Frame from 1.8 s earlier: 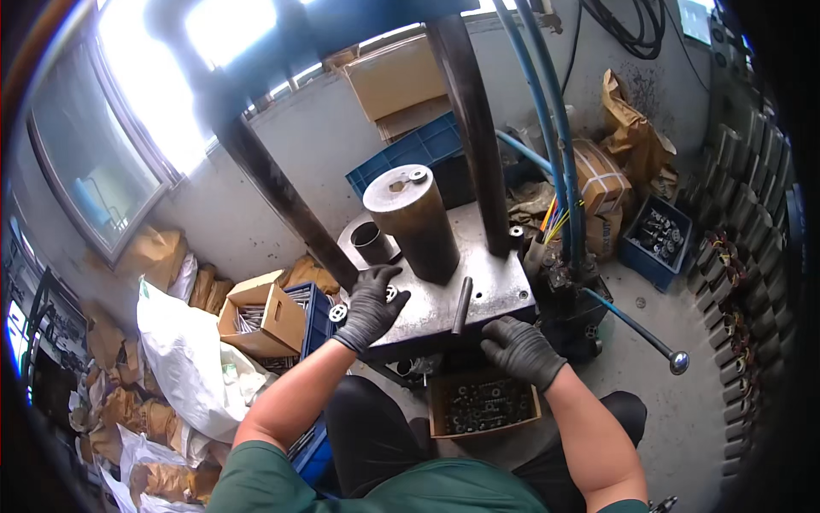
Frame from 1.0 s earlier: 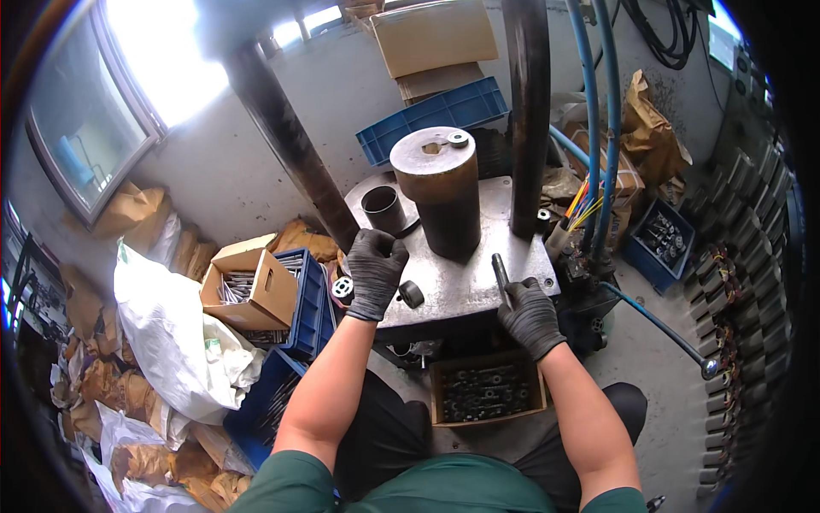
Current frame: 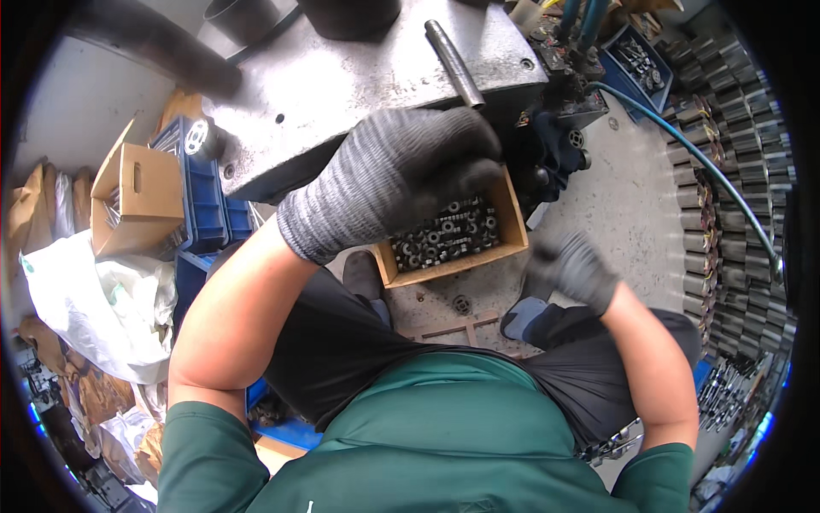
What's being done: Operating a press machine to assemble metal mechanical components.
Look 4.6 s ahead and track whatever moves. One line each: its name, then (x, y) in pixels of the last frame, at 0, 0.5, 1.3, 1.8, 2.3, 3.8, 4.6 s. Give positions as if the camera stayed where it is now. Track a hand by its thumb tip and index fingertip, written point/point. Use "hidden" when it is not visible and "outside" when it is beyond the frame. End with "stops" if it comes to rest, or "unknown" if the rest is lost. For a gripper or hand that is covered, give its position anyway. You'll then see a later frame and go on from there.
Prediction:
round metal rotor core with holes: (461, 304) (458, 305) (607, 206) (634, 187) (638, 176) (657, 189) (651, 183)
dark blue cloth: (553, 141) (553, 141) (553, 141) (573, 160) (609, 173) (632, 181) (632, 160)
left hand: (482, 176)/(485, 153) (494, 164)/(485, 122) (540, 167)/(538, 145) (557, 145)/(564, 135) (617, 177)/(599, 137) (623, 194)/(632, 170) (620, 178)/(619, 152)
right hand: (515, 268)/(536, 265) (466, 322)/(462, 318) (607, 220)/(595, 194) (632, 185)/(624, 165) (623, 187)/(619, 169) (639, 185)/(634, 174) (650, 186)/(637, 176)

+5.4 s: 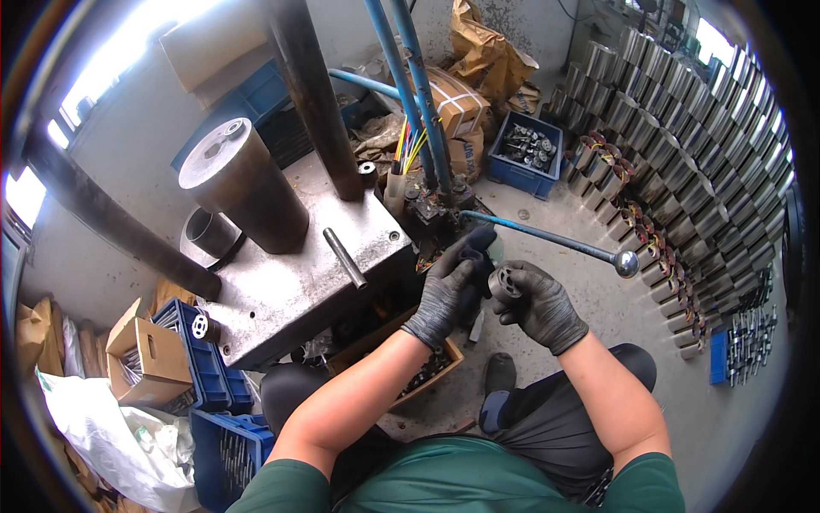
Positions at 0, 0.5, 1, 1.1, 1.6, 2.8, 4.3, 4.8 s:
round metal rotor core with holes: (505, 283) (507, 271) (502, 293) (499, 301) (473, 284) (406, 306) (388, 309) (398, 317)
dark blue cloth: (474, 256) (479, 292) (475, 286) (457, 303) (457, 303) (457, 303) (443, 274) (385, 320)
left hand: (475, 260)/(473, 242) (495, 279)/(492, 267) (479, 272)/(480, 277) (481, 302)/(477, 298) (468, 348)/(464, 340) (412, 312)/(400, 300) (412, 327)/(402, 318) (394, 319)/(408, 304)
right hand: (516, 274)/(498, 270) (508, 287)/(502, 260) (501, 309)/(498, 276) (499, 314)/(498, 282) (470, 294)/(476, 255) (468, 272)/(470, 264) (434, 267)/(439, 242) (396, 338)/(383, 292)

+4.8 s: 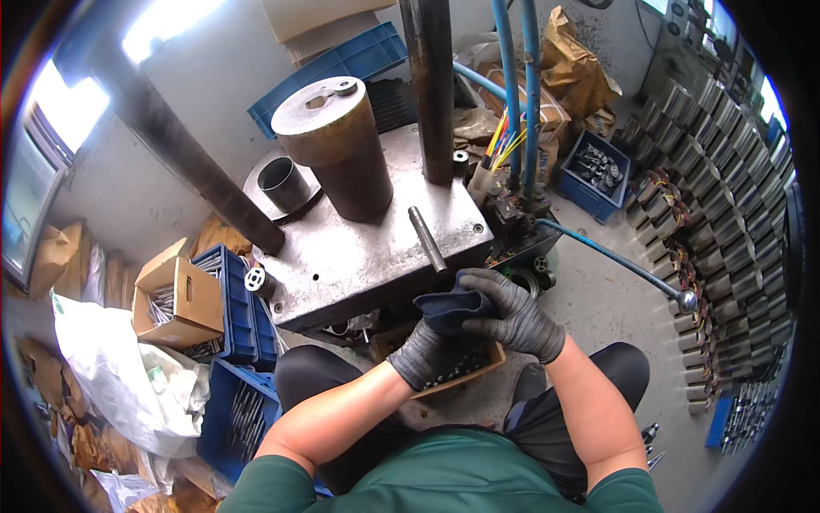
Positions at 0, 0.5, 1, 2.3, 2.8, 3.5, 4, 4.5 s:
round metal rotor core with holes: (473, 309) (483, 320) hidden (301, 110) (316, 100) stops
dark blue cloth: (452, 309) (503, 270) (468, 307) hidden hidden hidden hidden hidden
left hand: (461, 310)/(477, 298) (494, 339)/(489, 312) (476, 318)/(475, 291) (303, 133)/(295, 116) (324, 106)/(316, 101) (201, 364)/(213, 362) (264, 435)/(259, 435) (276, 448)/(269, 438)
right hand: (465, 328)/(461, 282) (502, 274)/(500, 261) (477, 305)/(467, 287) (450, 286)/(471, 278) (459, 301)/(453, 293) (478, 328)/(477, 319) (514, 331)/(512, 325) (520, 328)/(511, 312)

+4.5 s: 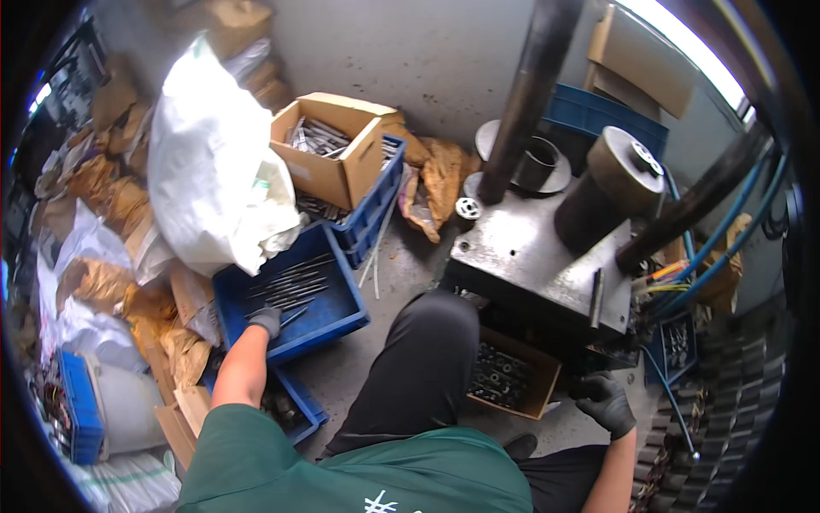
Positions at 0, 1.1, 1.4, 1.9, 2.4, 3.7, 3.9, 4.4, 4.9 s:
thin steel shaft: hidden (571, 226) (585, 224) (577, 214) (574, 235) (596, 341) (599, 342) (603, 344) (590, 289)
small ring bearing: hidden hidden hidden hidden hidden (614, 332) (619, 332) (619, 336) (585, 293)
left hand: (276, 329)/(276, 316) (584, 239)/(589, 241) (596, 250)/(597, 250) (592, 230)/(593, 236) (587, 255)/(586, 253) (577, 357)/(584, 337) (580, 361)/(589, 343) (588, 362)/(598, 343) (577, 306)/(596, 270)
right hand: (578, 402)/(582, 387) (462, 380)/(460, 361) (458, 371)/(456, 356) (486, 384)/(490, 367) (556, 369)/(552, 351) (625, 327)/(613, 312) (624, 333)/(615, 315) (630, 336)/(614, 319) (607, 333)/(623, 304)

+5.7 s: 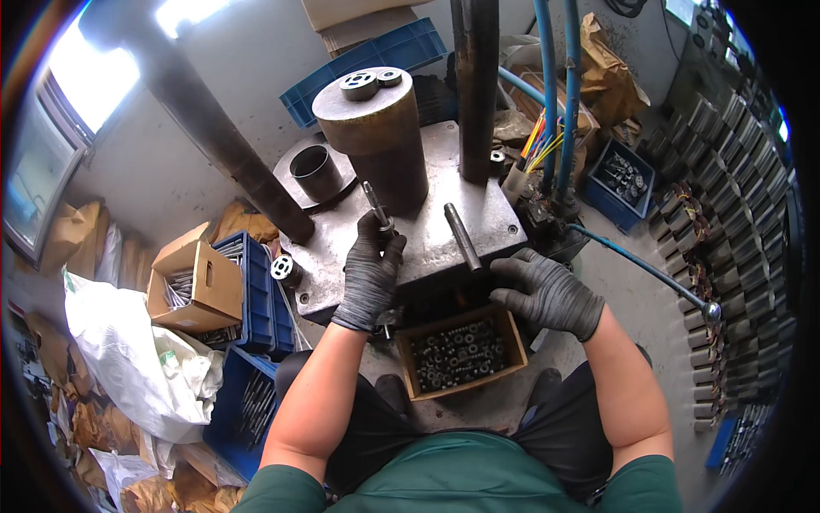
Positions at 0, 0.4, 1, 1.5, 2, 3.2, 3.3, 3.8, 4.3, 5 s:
dark metal tube sleeve: (463, 237) (463, 237) (458, 233) (399, 195) (267, 27) (324, 8) (342, 4) outside outside (341, 3)
thin steel shaft: (378, 210) (491, 325) (479, 301) (433, 261) (338, 74) (345, 71) (360, 65) (362, 54) (364, 55) (360, 63)
small ring bearing: (386, 227) (492, 325) (475, 283) (424, 245) (311, 53) (340, 53) (356, 51) (360, 40) (360, 39) (355, 48)
blue lever with chrome knob: (644, 268) (644, 268) (644, 268) (644, 268) (640, 262) (620, 264) (621, 275) (617, 280) (618, 280) (620, 268)
left hand: (392, 239)/(385, 214) (499, 335)/(500, 319) (488, 303)/(485, 281) (436, 251)/(422, 211) (327, 56)/(313, 41) (347, 72)/(348, 54) (361, 70)/(365, 55) (374, 56)/(370, 53) (374, 55)/(367, 52) (367, 53)/(356, 51)
right hand: (501, 297)/(501, 270) (530, 288)/(523, 267) (520, 292)/(518, 274) (603, 350)/(598, 311) (632, 300)/(658, 226) (641, 326)/(641, 314) (639, 351)/(641, 340) (631, 364)/(647, 355) (641, 358)/(651, 354) (654, 334)/(653, 322)

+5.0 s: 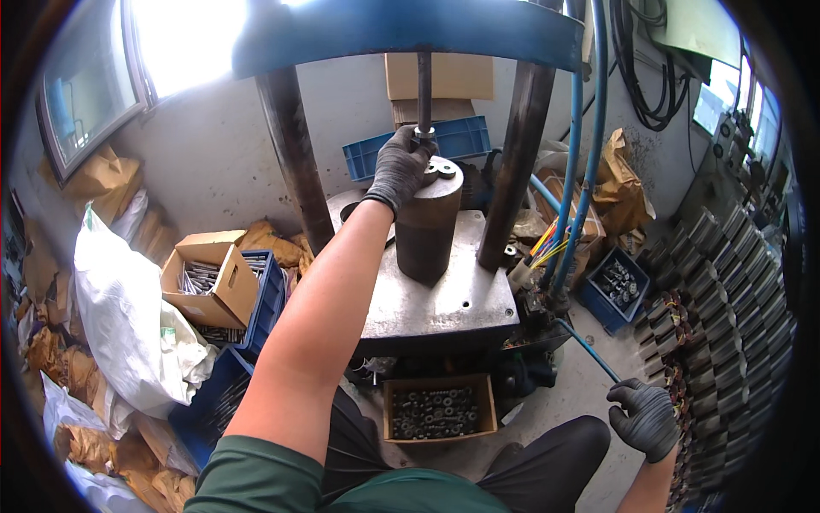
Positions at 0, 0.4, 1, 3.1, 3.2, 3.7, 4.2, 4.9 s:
dark metal tube sleeve: (424, 90) (425, 93) (427, 97) (431, 97) (426, 96) hidden hidden (441, 98)
blue lever with chrome knob: (593, 355) (590, 368) (592, 360) (603, 285) (602, 287) (585, 336) stops
left hand: (433, 141)/(425, 135) (426, 133)/(421, 131) (431, 136)/(431, 135) (417, 137)/(420, 130) (393, 135)/(394, 125) (448, 132)/(446, 129) (449, 127)/(445, 131) (451, 129)/(438, 133)
right hand: (613, 409)/(614, 399) (598, 435)/(604, 432) (606, 425)/(606, 417) (637, 196)/(640, 203) (636, 201)/(639, 206) (669, 279)/(666, 256) (466, 431)/(458, 427) (442, 427)/(439, 425)

